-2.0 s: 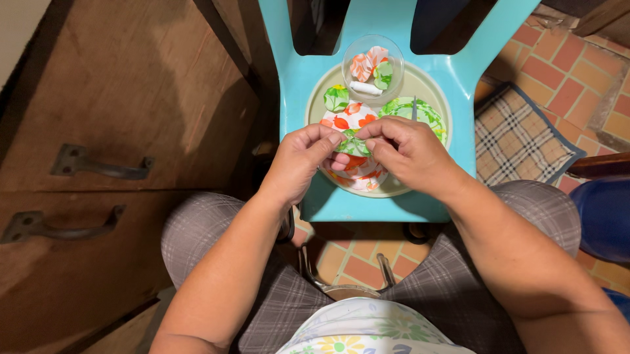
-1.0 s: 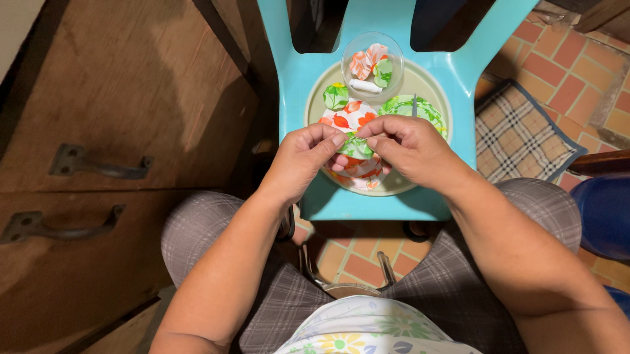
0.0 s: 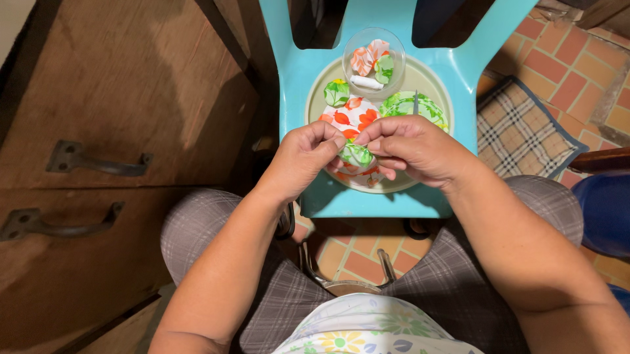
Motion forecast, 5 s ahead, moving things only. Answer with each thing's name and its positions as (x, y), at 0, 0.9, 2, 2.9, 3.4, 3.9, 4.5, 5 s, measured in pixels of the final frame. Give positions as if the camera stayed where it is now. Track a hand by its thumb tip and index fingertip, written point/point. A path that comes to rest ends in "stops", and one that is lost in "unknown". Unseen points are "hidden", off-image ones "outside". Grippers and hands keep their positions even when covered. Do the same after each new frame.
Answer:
green floral fabric circle: (356, 154) (357, 154) (353, 141) (358, 152) (359, 154) (359, 155) (358, 149) (352, 144)

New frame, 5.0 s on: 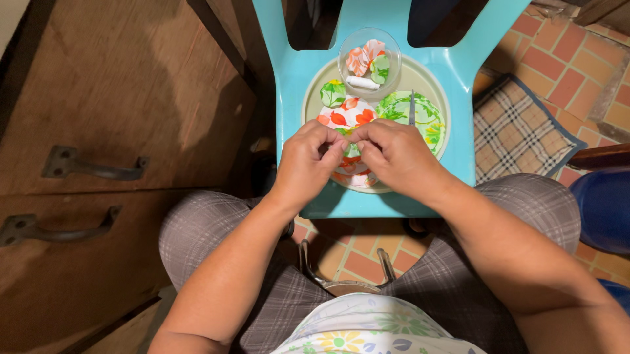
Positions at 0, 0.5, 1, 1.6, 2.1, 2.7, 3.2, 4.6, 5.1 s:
green floral fabric circle: (349, 145) (351, 151) (356, 157) (357, 160) (359, 161) (357, 158) (353, 148) (357, 158) (359, 159)

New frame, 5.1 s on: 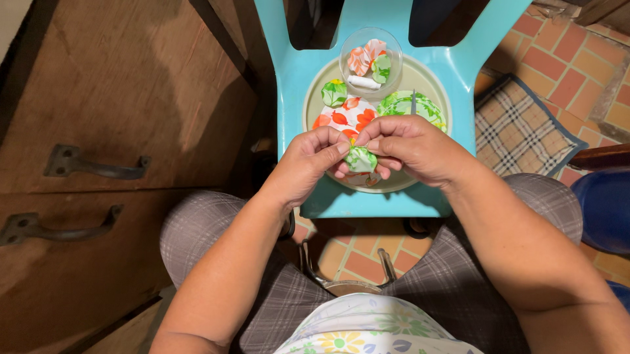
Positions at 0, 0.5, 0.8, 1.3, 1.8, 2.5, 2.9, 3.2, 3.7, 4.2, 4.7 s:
right hand: (372, 145)/(361, 146) (372, 143)/(362, 144) (372, 143)/(363, 144) (372, 145)/(361, 147) (373, 144)/(361, 147) (373, 145)/(362, 146) (373, 143)/(362, 146) (372, 143)/(363, 145) (367, 144)/(358, 144) (352, 146)/(348, 138) (377, 113)/(375, 111)

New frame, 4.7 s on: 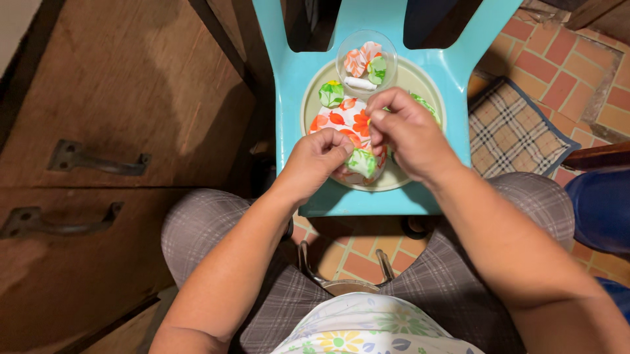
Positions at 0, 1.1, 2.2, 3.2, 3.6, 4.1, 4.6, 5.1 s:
green floral fabric circle: (362, 162) (350, 122) (366, 123) (360, 120) (361, 128) (353, 131) (356, 108) (358, 110)
left hand: (351, 146)/(350, 151) (339, 128)/(341, 125) (351, 127)/(345, 125) (357, 140)/(352, 112) (361, 130)/(352, 106) (340, 115)/(346, 107) (350, 121)/(342, 101) (344, 118)/(343, 93)
right hand: (375, 114)/(373, 112) (391, 112)/(381, 108) (385, 111)/(378, 114) (382, 114)/(379, 114) (378, 117)/(373, 119) (372, 126)/(368, 130) (380, 117)/(375, 118) (387, 115)/(380, 120)

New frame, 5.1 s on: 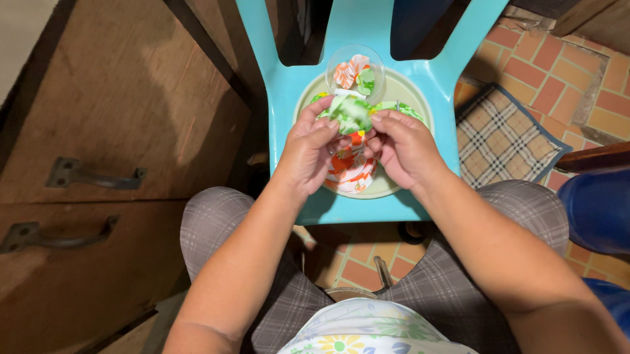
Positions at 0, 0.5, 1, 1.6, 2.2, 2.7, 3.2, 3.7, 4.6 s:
green floral fabric circle: (349, 113) (347, 119) (349, 125) (347, 123) (345, 138) (346, 133) (339, 110) (333, 108) (341, 109)
left hand: (336, 122)/(335, 97) (325, 112)/(334, 99) (328, 110)/(333, 112) (328, 116)/(328, 120) (334, 121)/(336, 112) (353, 146)/(353, 119) (336, 130)/(331, 117) (339, 137)/(336, 126) (340, 144)/(339, 132)
right hand: (377, 118)/(371, 123) (374, 121)/(371, 124) (373, 122)/(367, 128) (359, 130)/(357, 132) (368, 150)/(367, 146) (364, 141)/(365, 132) (391, 112)/(383, 111) (380, 134)/(374, 124) (364, 130)/(358, 117)

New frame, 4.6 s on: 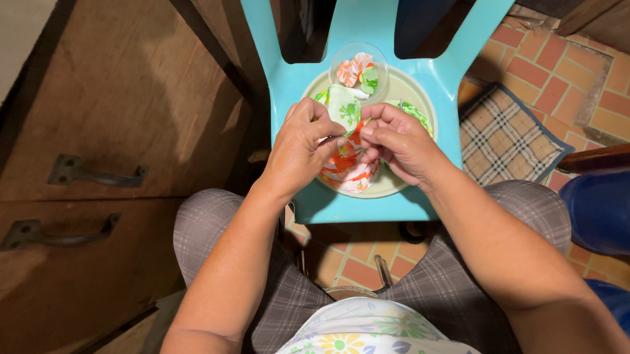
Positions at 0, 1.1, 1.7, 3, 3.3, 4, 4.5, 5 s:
green floral fabric circle: (344, 109) (342, 113) (339, 146) (322, 129) (328, 128) (334, 119) (333, 138) hidden
left hand: (342, 144)/(341, 132) (340, 139)/(338, 132) (337, 136)/(337, 140) (326, 128)/(323, 125) (332, 129)/(330, 125) (338, 129)/(336, 123) (345, 136)/(342, 127) (347, 141)/(344, 133)
right hand: (366, 130)/(361, 117) (363, 135)/(361, 135) (364, 139)/(363, 131) (379, 124)/(374, 127) (370, 142)/(366, 140) (360, 132)/(357, 124) (357, 132)/(358, 134) (360, 135)/(357, 138)

